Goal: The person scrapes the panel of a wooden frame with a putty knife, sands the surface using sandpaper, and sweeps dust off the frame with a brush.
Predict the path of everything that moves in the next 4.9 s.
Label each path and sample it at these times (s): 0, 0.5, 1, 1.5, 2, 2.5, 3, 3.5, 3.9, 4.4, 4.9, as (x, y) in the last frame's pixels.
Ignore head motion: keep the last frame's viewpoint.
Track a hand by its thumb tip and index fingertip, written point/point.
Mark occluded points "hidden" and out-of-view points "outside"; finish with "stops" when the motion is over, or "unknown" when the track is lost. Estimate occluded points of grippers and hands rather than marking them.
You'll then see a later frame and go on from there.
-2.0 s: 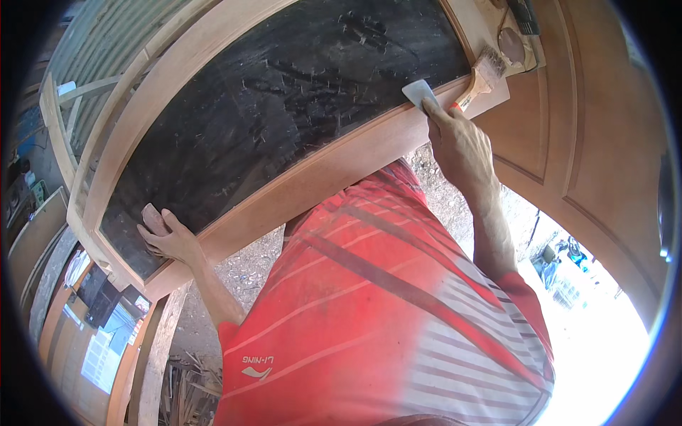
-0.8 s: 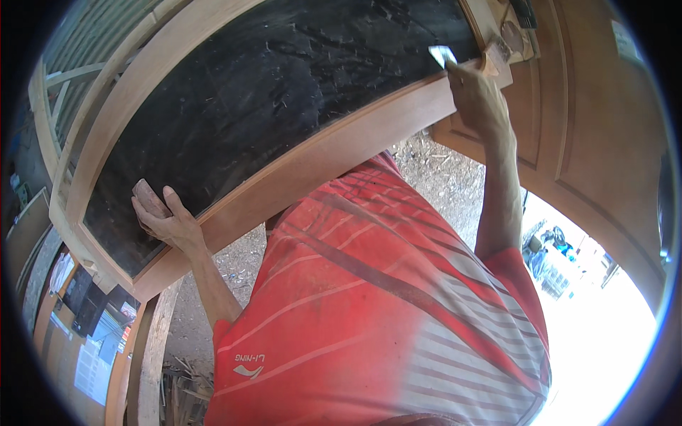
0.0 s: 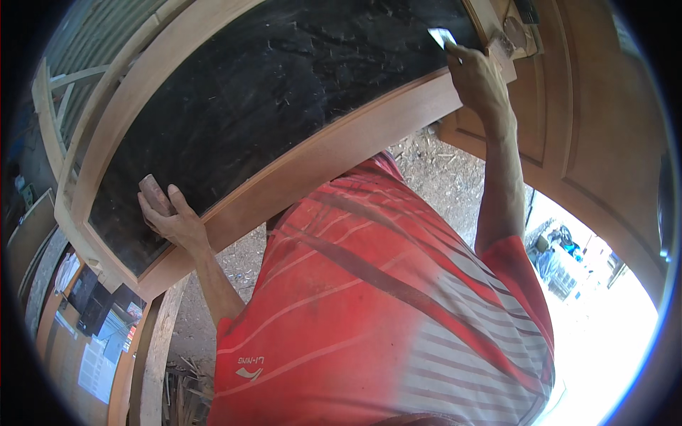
metal putty knife with dark handle: (447, 43) (432, 67) (420, 53) (356, 71) (355, 60) (358, 50) (366, 50) (391, 30) (414, 35) (424, 40) (419, 36)
folded piece of sandpaper: (156, 196) (156, 197) (156, 198) (165, 186) stops
left hand: (168, 187)/(141, 193) (170, 184)/(141, 194) (169, 192)/(134, 206) (354, 62)/(347, 49) (353, 73)/(351, 34) (360, 64)/(356, 36) (370, 63)/(368, 37) (386, 45)/(391, 22) (410, 49)/(412, 32) (424, 51)/(426, 37) (419, 47)/(419, 32)
right hand: (453, 60)/(447, 53) (438, 82)/(434, 72) (425, 72)/(421, 61) (363, 117)/(355, 96) (498, 60)/(502, 50) (485, 54)/(494, 46) stops

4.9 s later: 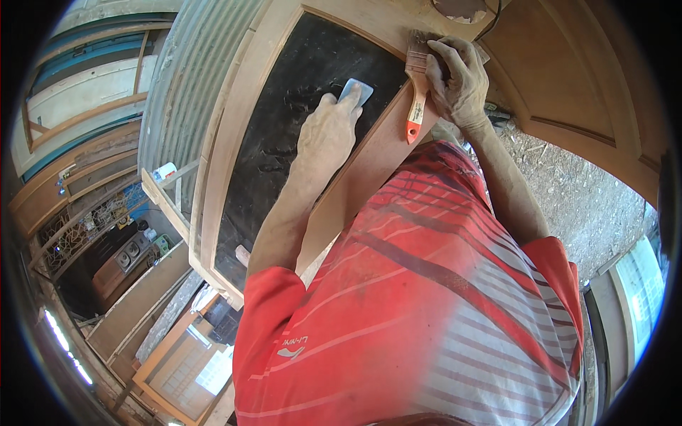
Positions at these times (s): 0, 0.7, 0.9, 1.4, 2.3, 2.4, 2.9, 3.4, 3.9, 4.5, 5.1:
metal putty knife with dark handle: (353, 98) (357, 102) (362, 99) (363, 110) (367, 105) (369, 102) (368, 103) (372, 97) (383, 85) (385, 86) (389, 81)
left hand: (356, 111)/(354, 91) (357, 120)/(358, 99) (362, 117)/(363, 95) (363, 127)/(365, 103) (363, 124)/(369, 99) (365, 122)/(370, 98) (370, 121)/(368, 100) (376, 116)/(372, 95) (380, 104)/(384, 83) (383, 107)/(384, 86) (388, 98)/(386, 81)

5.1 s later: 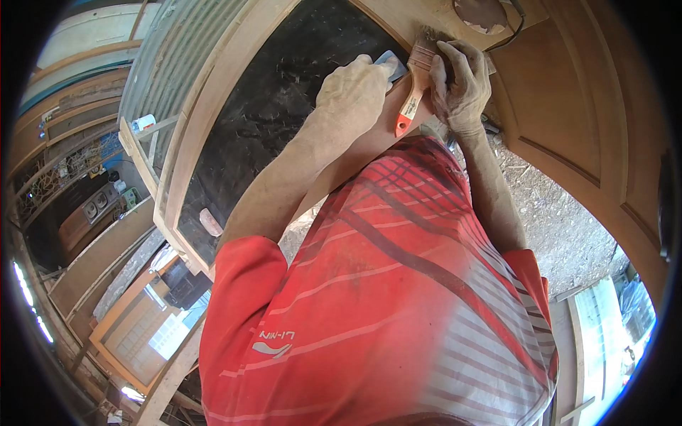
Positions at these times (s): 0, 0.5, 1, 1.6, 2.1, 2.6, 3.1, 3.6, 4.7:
metal putty knife with dark handle: (388, 69) (337, 73) (406, 117) (390, 99) (365, 45) (352, 20) (367, 58) (396, 76) (392, 48)
left hand: (383, 86)/(385, 69) (342, 63)/(343, 63) (373, 162)/(343, 111) (380, 174)/(356, 116) (378, 167)/(356, 115) (377, 167)/(358, 115) (378, 171)/(360, 118) (357, 158)/(334, 113) (211, 67)/(204, 71)
right hand: (436, 60)/(441, 44) (394, 111)/(393, 74) (427, 142)/(416, 119) (399, 116)/(397, 103) (372, 56)/(378, 48) (369, 36)/(378, 37) (378, 71)/(381, 66) (414, 100)/(405, 82) (405, 65)/(401, 58)

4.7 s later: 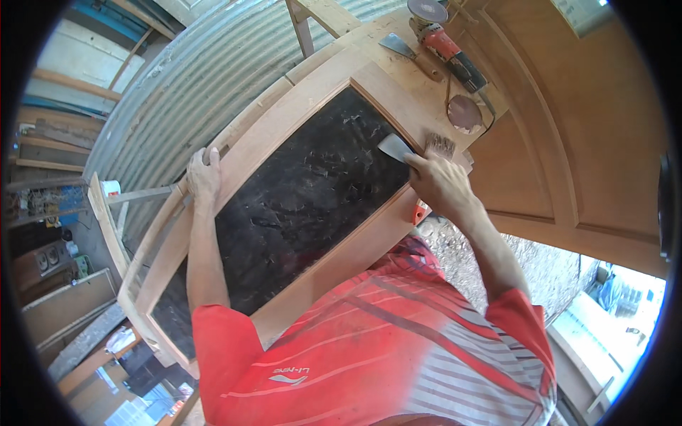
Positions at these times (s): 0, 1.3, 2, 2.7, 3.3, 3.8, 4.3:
metal putty knife with dark handle: (403, 153) (392, 150) (362, 126) (357, 122) (356, 112) (413, 163) (404, 150)
right hand: (414, 168)/(409, 162) (401, 159)/(397, 155) (380, 146)/(379, 141) (374, 137)/(375, 135) (368, 124)/(372, 123) (427, 178)/(422, 173) (418, 163)/(416, 158)

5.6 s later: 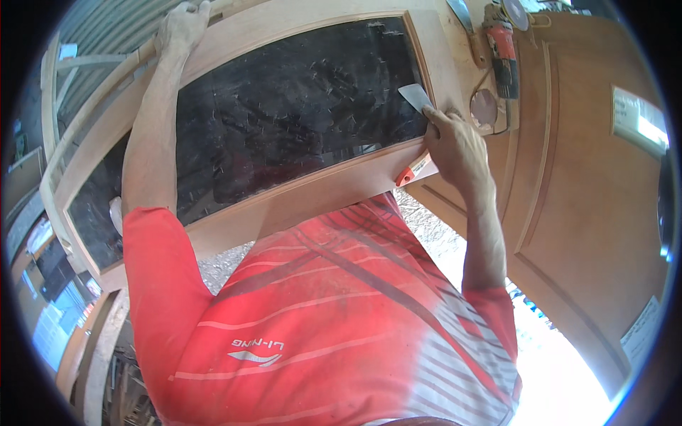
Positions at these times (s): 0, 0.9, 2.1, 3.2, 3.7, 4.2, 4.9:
metal putty knife with dark handle: (421, 103) (397, 86) (393, 71) (407, 44) (461, 52) (464, 57) (464, 57)
paintbrush with orange-tipped wooden handle: (418, 166) (418, 166) (418, 166) (418, 166) (418, 166) (432, 170) (455, 111)
left hand: (202, 1)/(190, 7) outside/(195, 9) outside/(194, 9) outside (412, 103)/(406, 67) (303, 108)/(265, 83) (210, 183)/(183, 187)
right hand: (433, 118)/(428, 109) (408, 100)/(405, 92) (405, 96)/(401, 85) (426, 75)/(423, 50) (469, 74)/(469, 59) (439, 164)/(427, 152) (436, 88)/(432, 83)

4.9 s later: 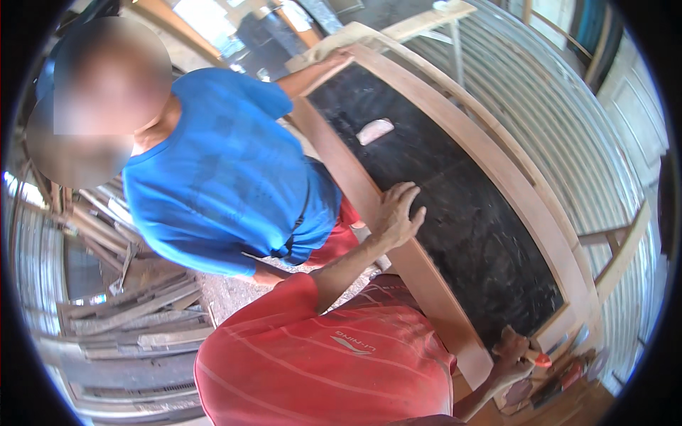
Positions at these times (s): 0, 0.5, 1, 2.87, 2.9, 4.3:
paintbrush with orange-tipped wooden handle: (525, 353) (531, 337) (538, 325) (575, 295) (568, 288) (472, 232)
left hand: (422, 210)/(415, 188) (422, 211)/(416, 191) (423, 211)/(417, 191) (398, 196)/(396, 183) (399, 196)/(397, 183) (400, 203)/(402, 187)
right hand: (527, 342)/(528, 339) (534, 324)/(529, 327) (536, 315)/(528, 320) (560, 282)/(551, 288) (552, 280)/(547, 285) (469, 245)/(470, 240)

